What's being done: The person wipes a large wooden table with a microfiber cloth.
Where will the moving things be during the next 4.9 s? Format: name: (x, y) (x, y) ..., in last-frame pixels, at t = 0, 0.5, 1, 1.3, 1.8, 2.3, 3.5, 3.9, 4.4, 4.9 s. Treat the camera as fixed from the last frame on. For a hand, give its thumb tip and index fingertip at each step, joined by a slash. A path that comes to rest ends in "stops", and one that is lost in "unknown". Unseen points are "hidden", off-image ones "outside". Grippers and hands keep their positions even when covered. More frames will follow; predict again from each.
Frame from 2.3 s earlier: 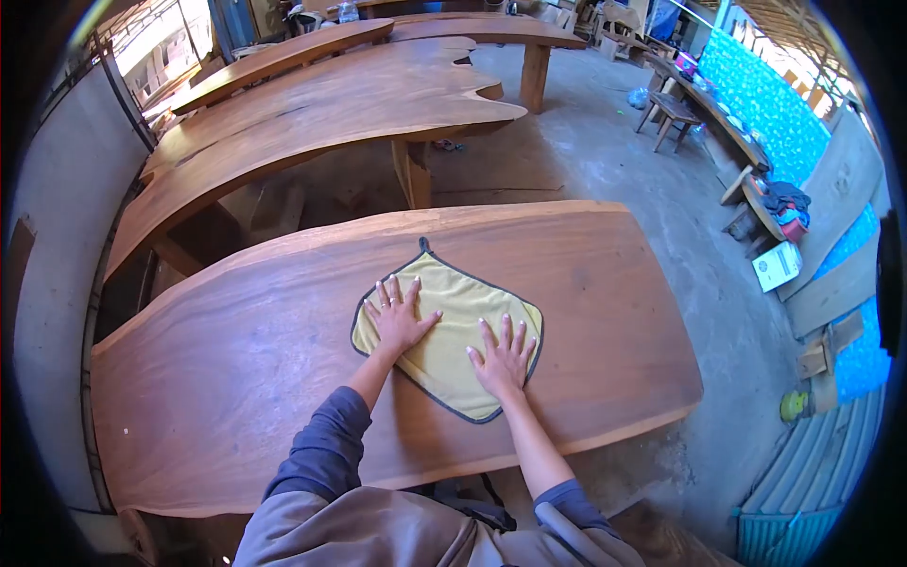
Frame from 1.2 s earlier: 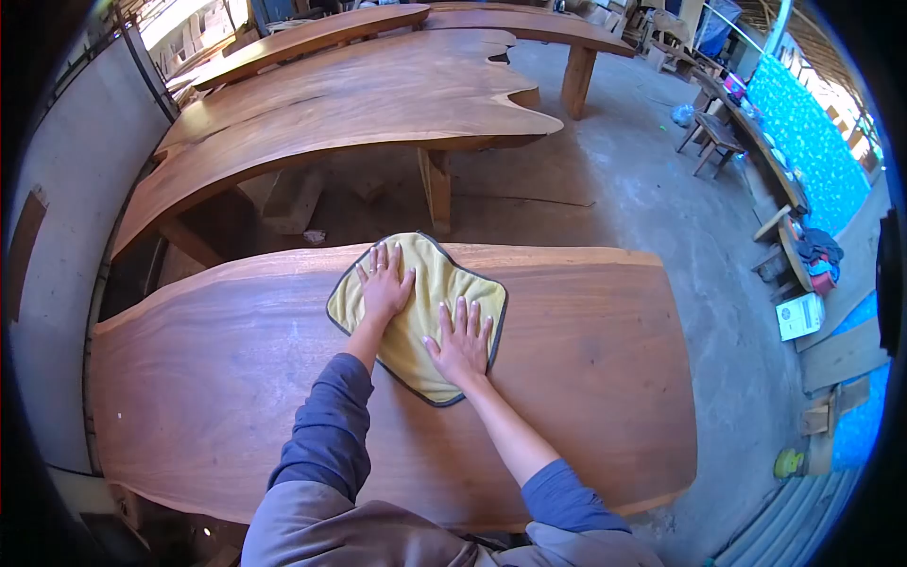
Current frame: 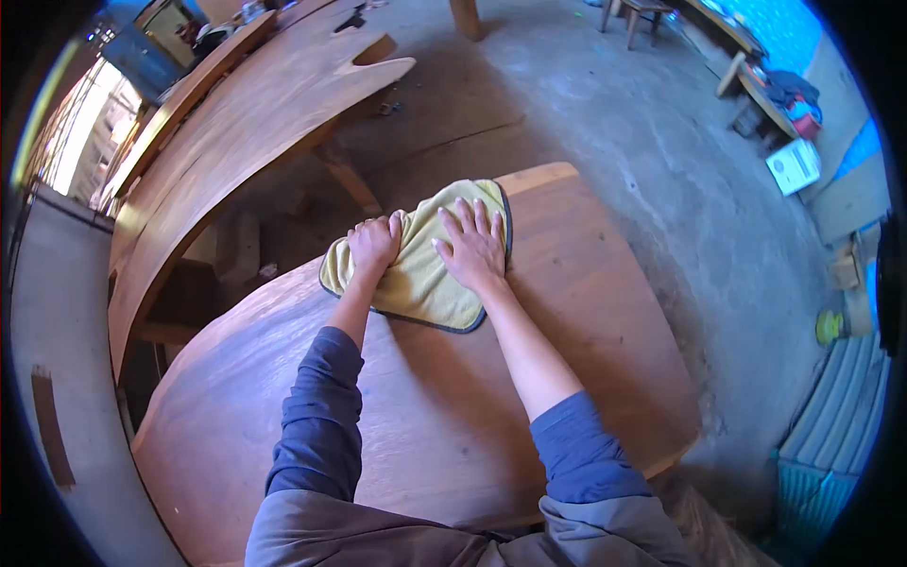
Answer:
yellow microfiber cloth with dark trim: (422, 259) (441, 240) (503, 248) (530, 312) (512, 456) (549, 408) (629, 366) (607, 392) (504, 444) (396, 463)
left hand: (396, 215)/(385, 230) (427, 193)/(414, 202) (540, 206)/(529, 190) (581, 278)/(571, 259) (551, 464)/(569, 429) (568, 427)/(586, 393) (660, 366)/(663, 326) (626, 399)/(625, 357) (520, 463)/(498, 422) (374, 482)/(363, 464)
right hand: (438, 241)/(445, 207) (467, 218)/(488, 190) (539, 236)/(552, 232) (577, 312)/(589, 305) (560, 480)/(595, 476) (572, 440)/(613, 447) (665, 383)/(675, 383) (642, 403)/(673, 387) (534, 465)/(561, 433) (442, 469)/(425, 450)

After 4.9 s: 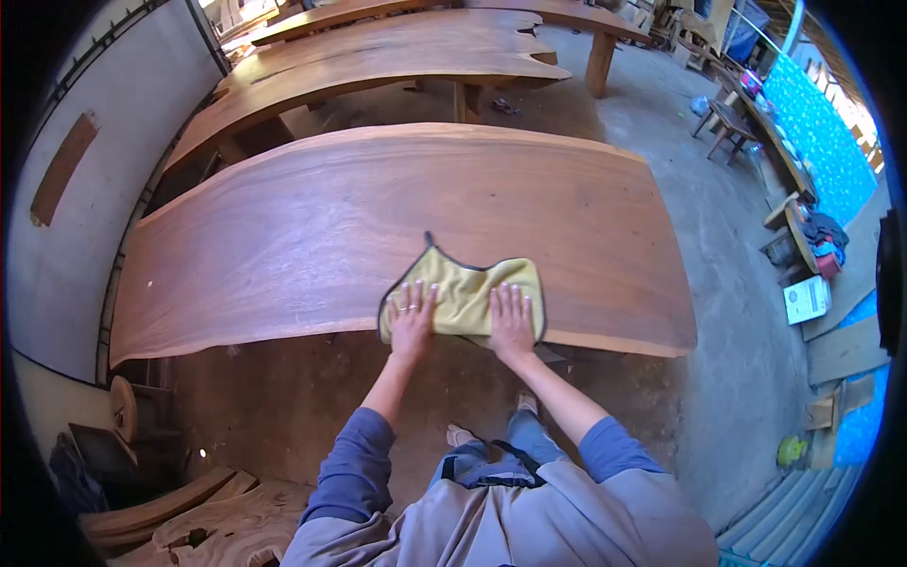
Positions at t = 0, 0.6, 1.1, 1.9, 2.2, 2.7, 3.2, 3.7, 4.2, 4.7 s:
yellow microfiber cloth with dark trim: (462, 296) (499, 307) (615, 327) (563, 320) (540, 319) (513, 277) (502, 244) (571, 308) (608, 292) (552, 247)
left hand: (424, 317)/(433, 286) (471, 337)/(456, 287) (598, 344)/(601, 315) (558, 366)/(543, 301) (525, 317)/(501, 285) (494, 274)/(465, 248) (485, 234)/(458, 211) (583, 316)/(568, 293) (609, 285)/(596, 261) (551, 223)/(529, 206)
right hand: (495, 318)/(495, 289) (542, 337)/(533, 306) (645, 358)/(645, 330) (581, 366)/(590, 316) (556, 352)/(567, 304) (530, 286)/(542, 248) (520, 257)/(532, 223) (580, 333)/(588, 299) (609, 331)/(616, 300) (554, 320)/(562, 310)

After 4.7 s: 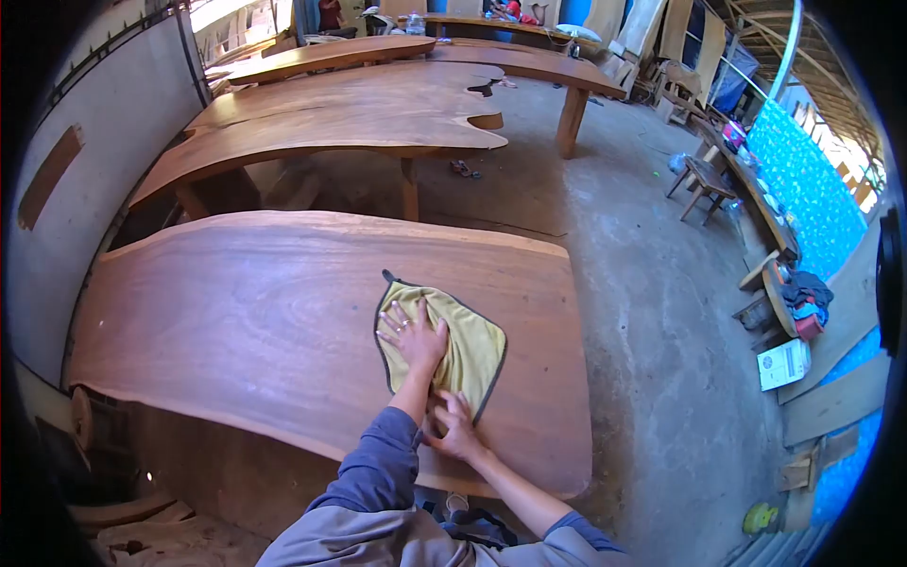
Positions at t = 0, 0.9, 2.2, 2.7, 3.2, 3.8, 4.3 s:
yellow microfiber cloth with dark trim: (441, 346) (430, 277) (542, 434) (470, 409) (408, 386) (394, 390) (499, 389)
left hand: (442, 320)/(420, 299) (427, 250)/(407, 234) (539, 462)/(526, 427) (439, 433)/(426, 408) (377, 411)/(356, 388) (370, 409)/(342, 405) (497, 410)/(463, 383)
right hand: (417, 433)/(432, 421) (373, 412)/(364, 391) (555, 498)/(557, 461) (492, 453)/(469, 415) (438, 438)/(409, 389) (417, 438)/(405, 408) (518, 446)/(521, 409)

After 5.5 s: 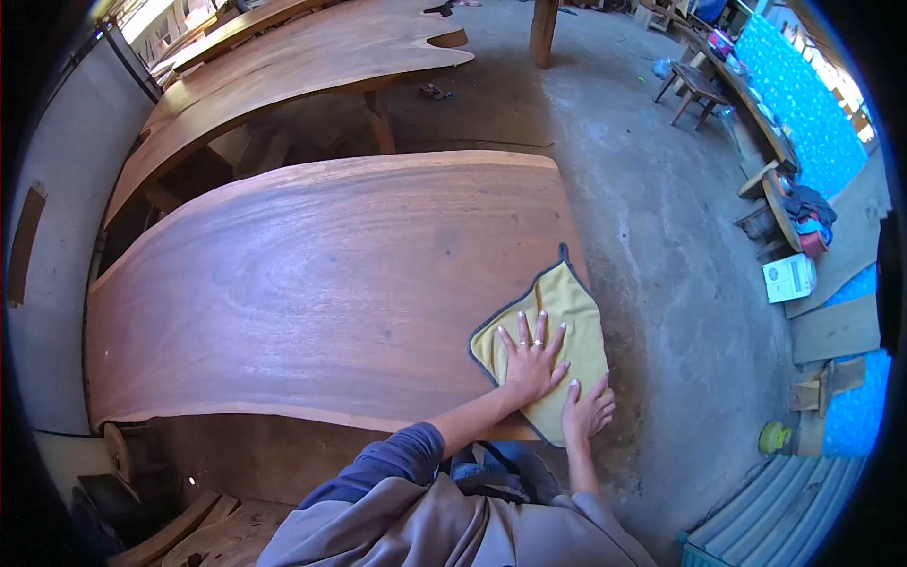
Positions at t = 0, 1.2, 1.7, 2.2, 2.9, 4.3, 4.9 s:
yellow microfiber cloth with dark trim: (547, 347) (587, 228) (463, 206) (388, 241) (356, 363) (505, 229) (457, 250)
left hand: (567, 364)/(562, 326) (602, 209)/(586, 196) (462, 186)/(453, 167) unknown
right hand: (576, 383)/(609, 376) (612, 217)/(626, 223) (471, 199)/(493, 178) (392, 256)/(404, 229) (358, 388)/(366, 357) (521, 230)/(549, 213) (469, 267)/(492, 236)

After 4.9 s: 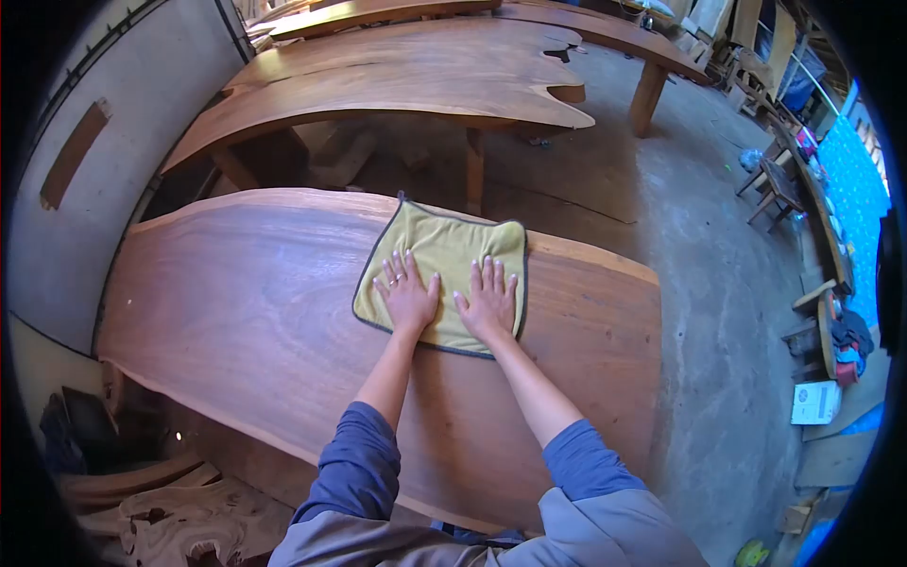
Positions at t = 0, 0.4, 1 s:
yellow microfiber cloth with dark trim: (444, 276) (432, 331) (514, 360)
left hand: (436, 276)/(405, 254) (423, 336)/(383, 312) (512, 372)/(476, 345)

